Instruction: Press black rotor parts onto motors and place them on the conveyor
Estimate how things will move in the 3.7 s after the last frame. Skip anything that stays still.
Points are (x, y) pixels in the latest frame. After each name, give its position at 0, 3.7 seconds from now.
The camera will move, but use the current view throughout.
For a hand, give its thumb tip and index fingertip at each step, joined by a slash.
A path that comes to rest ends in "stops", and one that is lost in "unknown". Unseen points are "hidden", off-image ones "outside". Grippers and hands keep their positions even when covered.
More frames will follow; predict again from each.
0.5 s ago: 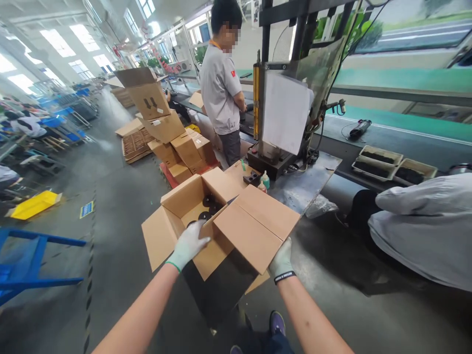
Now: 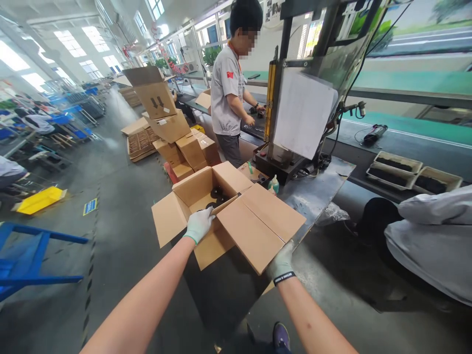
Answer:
open cardboard box of black rotors: (203, 202) (162, 147)
left hand: (214, 216)/(213, 211) (168, 136)/(173, 137)

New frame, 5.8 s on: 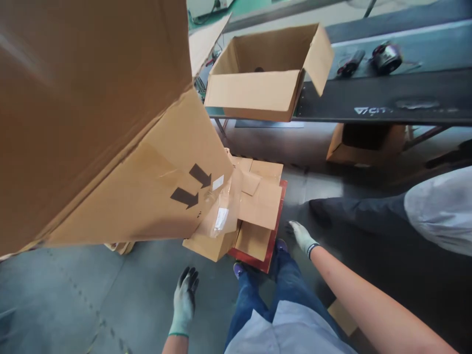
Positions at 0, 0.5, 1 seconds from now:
left hand: (189, 275)/(190, 268) (226, 284)/(225, 281) (230, 286)/(228, 281)

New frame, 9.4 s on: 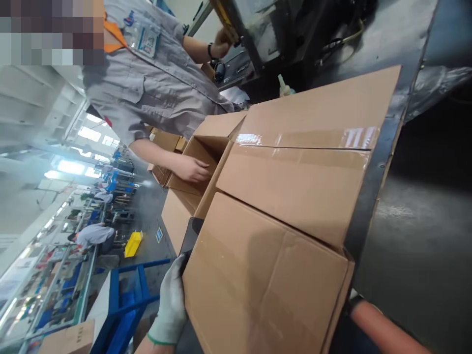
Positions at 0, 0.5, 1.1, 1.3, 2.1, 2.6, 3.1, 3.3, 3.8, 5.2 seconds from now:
taped cardboard box: (262, 285) (240, 311) (200, 330) (200, 327) (204, 300) (204, 319) (203, 336) (182, 337) (197, 344) (233, 290)
small green box cutter: hidden hidden (191, 251) (192, 249) (255, 313) outside (245, 258) (229, 249) outside outside
left hand: (184, 258)/(190, 257) (172, 263)/(189, 258) (175, 278)/(185, 265) (177, 277)/(185, 263) (180, 272)/(189, 261) (183, 293)/(187, 267) (216, 325)/(204, 325) outside (193, 308)/(218, 266) (227, 271)/(261, 259)

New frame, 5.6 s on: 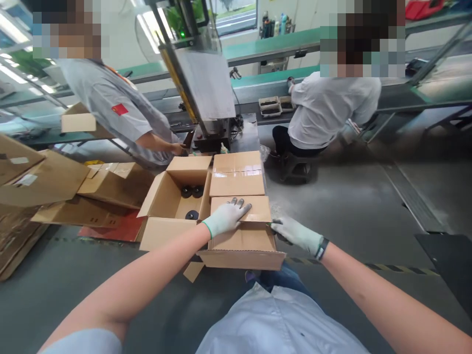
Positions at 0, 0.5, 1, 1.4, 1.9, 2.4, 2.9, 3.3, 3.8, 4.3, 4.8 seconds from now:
small green box cutter: (274, 224) (224, 245) (223, 249) (222, 253) (237, 161) (212, 170) (232, 170) (248, 171) (258, 155) (239, 146) (271, 158)
left hand: (240, 219)/(249, 206) (236, 221)/(251, 206) (234, 211)/(249, 203) (233, 227)/(238, 221) (239, 181)/(235, 175) (231, 179)/(230, 175) (230, 180)/(230, 177) (229, 179)/(229, 176) (247, 167)/(244, 169) (240, 173)/(238, 174) (237, 165)/(245, 149)
right hand: (268, 227)/(270, 235) (219, 238)/(219, 243) unknown

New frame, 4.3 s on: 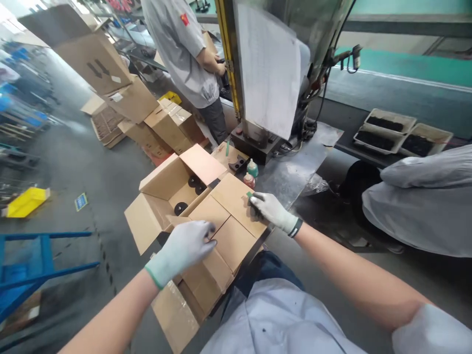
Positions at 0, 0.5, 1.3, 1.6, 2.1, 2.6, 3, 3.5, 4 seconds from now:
taped cardboard box: (227, 218) (236, 219) stops
small green box cutter: (250, 196) (275, 248) (264, 237) (263, 237) (261, 236) (258, 184) (210, 189) (209, 191) (205, 180)
left hand: (214, 240)/(213, 237) (234, 212)/(263, 196) (237, 210)/(261, 201) (233, 212)/(261, 202) (235, 212)/(260, 202) (245, 214)/(258, 204) (248, 212)/(252, 212) (249, 211)/(251, 213) (238, 218)/(240, 207)
right hand: (251, 198)/(251, 206) (280, 245)/(280, 261) (266, 236)/(267, 247) (265, 236)/(268, 246) (262, 237)/(266, 246) (257, 186)/(257, 189) (213, 185)/(212, 189) (211, 188)/(211, 191) (203, 182)/(209, 187)

